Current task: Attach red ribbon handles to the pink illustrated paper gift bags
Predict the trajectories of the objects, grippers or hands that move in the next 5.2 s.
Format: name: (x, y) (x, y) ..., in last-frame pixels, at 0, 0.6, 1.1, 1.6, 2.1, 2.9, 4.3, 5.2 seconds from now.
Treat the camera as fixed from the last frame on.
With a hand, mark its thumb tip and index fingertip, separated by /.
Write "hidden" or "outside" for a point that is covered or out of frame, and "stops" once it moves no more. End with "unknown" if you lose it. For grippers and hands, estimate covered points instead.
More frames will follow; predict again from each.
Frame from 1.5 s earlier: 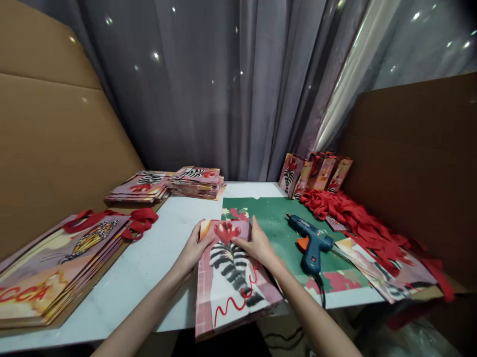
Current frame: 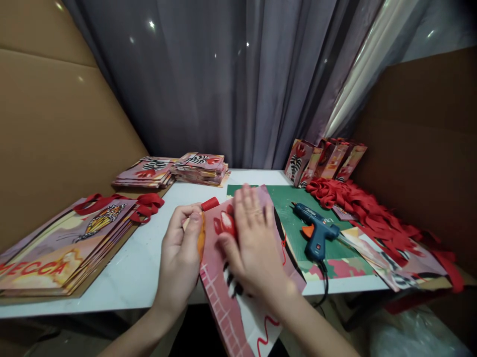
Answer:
pink illustrated paper gift bag: (242, 278) (241, 271) (237, 269) (237, 259) (229, 244) (245, 267) (242, 202) (221, 189)
left hand: (200, 212)/(200, 219) (196, 208)/(195, 217) (193, 208)/(190, 216) (203, 203)/(199, 207) (185, 192)/(185, 196) (197, 203)/(200, 210) (228, 212)/(229, 223) (213, 206)/(216, 203)
right hand: (220, 236)/(233, 194) (257, 210)/(263, 180) (265, 213)/(272, 192) (207, 338)/(202, 272) (292, 251)/(276, 222) (286, 201)/(273, 189) (257, 200)/(263, 187) (263, 223)/(263, 218)

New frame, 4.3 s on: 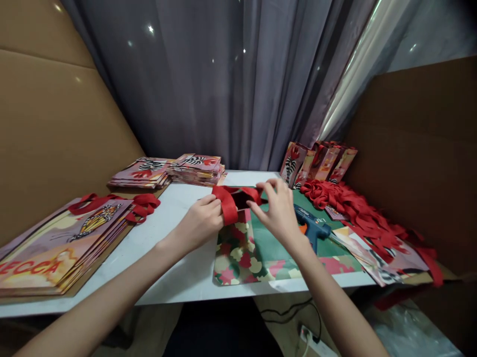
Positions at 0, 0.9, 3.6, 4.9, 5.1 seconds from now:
pink illustrated paper gift bag: (237, 201) (217, 189) (229, 206) stops
left hand: (223, 211)/(224, 221) (209, 205)/(212, 203) (231, 225)/(237, 217) (231, 236)/(235, 226) (231, 235)/(235, 225)
right hand: (251, 199)/(257, 187) (258, 222)/(258, 218) unknown

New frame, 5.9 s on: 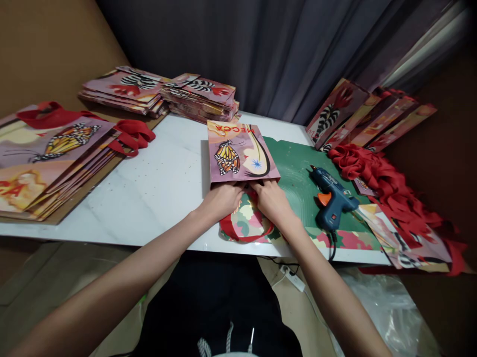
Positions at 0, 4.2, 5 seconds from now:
left hand: (242, 191)/(247, 183) (237, 196)/(235, 187) (232, 201)/(234, 192)
right hand: (259, 190)/(249, 182) (236, 174)/(235, 168) (239, 196)/(240, 196)

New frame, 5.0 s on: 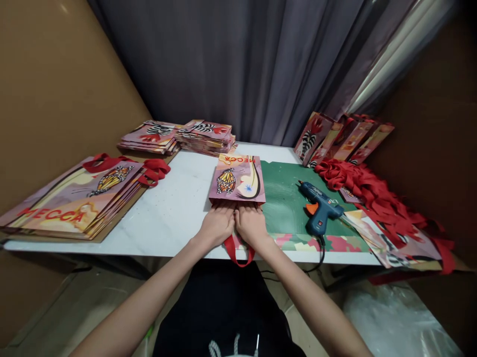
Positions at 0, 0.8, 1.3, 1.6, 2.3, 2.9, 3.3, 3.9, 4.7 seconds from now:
pink illustrated paper gift bag: (238, 180) (238, 180) (245, 189) (249, 201) (244, 209) (233, 210) (222, 222) (231, 203) (226, 205)
left hand: (232, 215)/(235, 208) (220, 211)/(226, 209) (215, 215)/(225, 211) (224, 233)/(234, 225) (212, 246)/(230, 237) unknown
right hand: (238, 211)/(240, 211) (259, 211)/(251, 205) (272, 206)/(266, 206) (273, 218)/(267, 216) (287, 232)/(273, 223) (279, 240)/(278, 234) (277, 232)/(274, 227) (269, 234)/(264, 234) (267, 234)/(257, 232)

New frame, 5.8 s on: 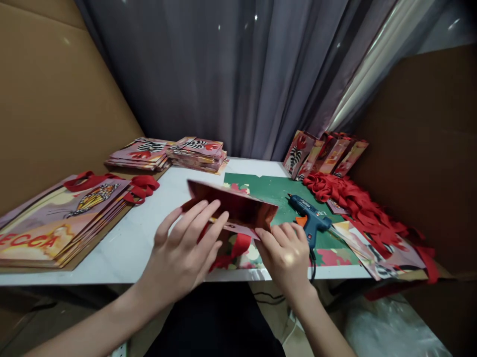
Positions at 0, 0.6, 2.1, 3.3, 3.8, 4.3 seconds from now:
pink illustrated paper gift bag: (231, 208) (229, 212) (218, 207) (215, 181) (213, 180) (217, 180)
red ribbon strip: hidden hidden (376, 177) (239, 234) (235, 236) (232, 234)
left hand: (221, 243)/(229, 223) (222, 217)/(218, 206) (221, 248)/(235, 234) (225, 204)/(226, 197) stops
right hand: (259, 235)/(256, 234) (232, 250)/(223, 243) (386, 156)/(377, 153) (228, 213)/(227, 218) (224, 209)/(222, 217) (225, 209)/(222, 218)

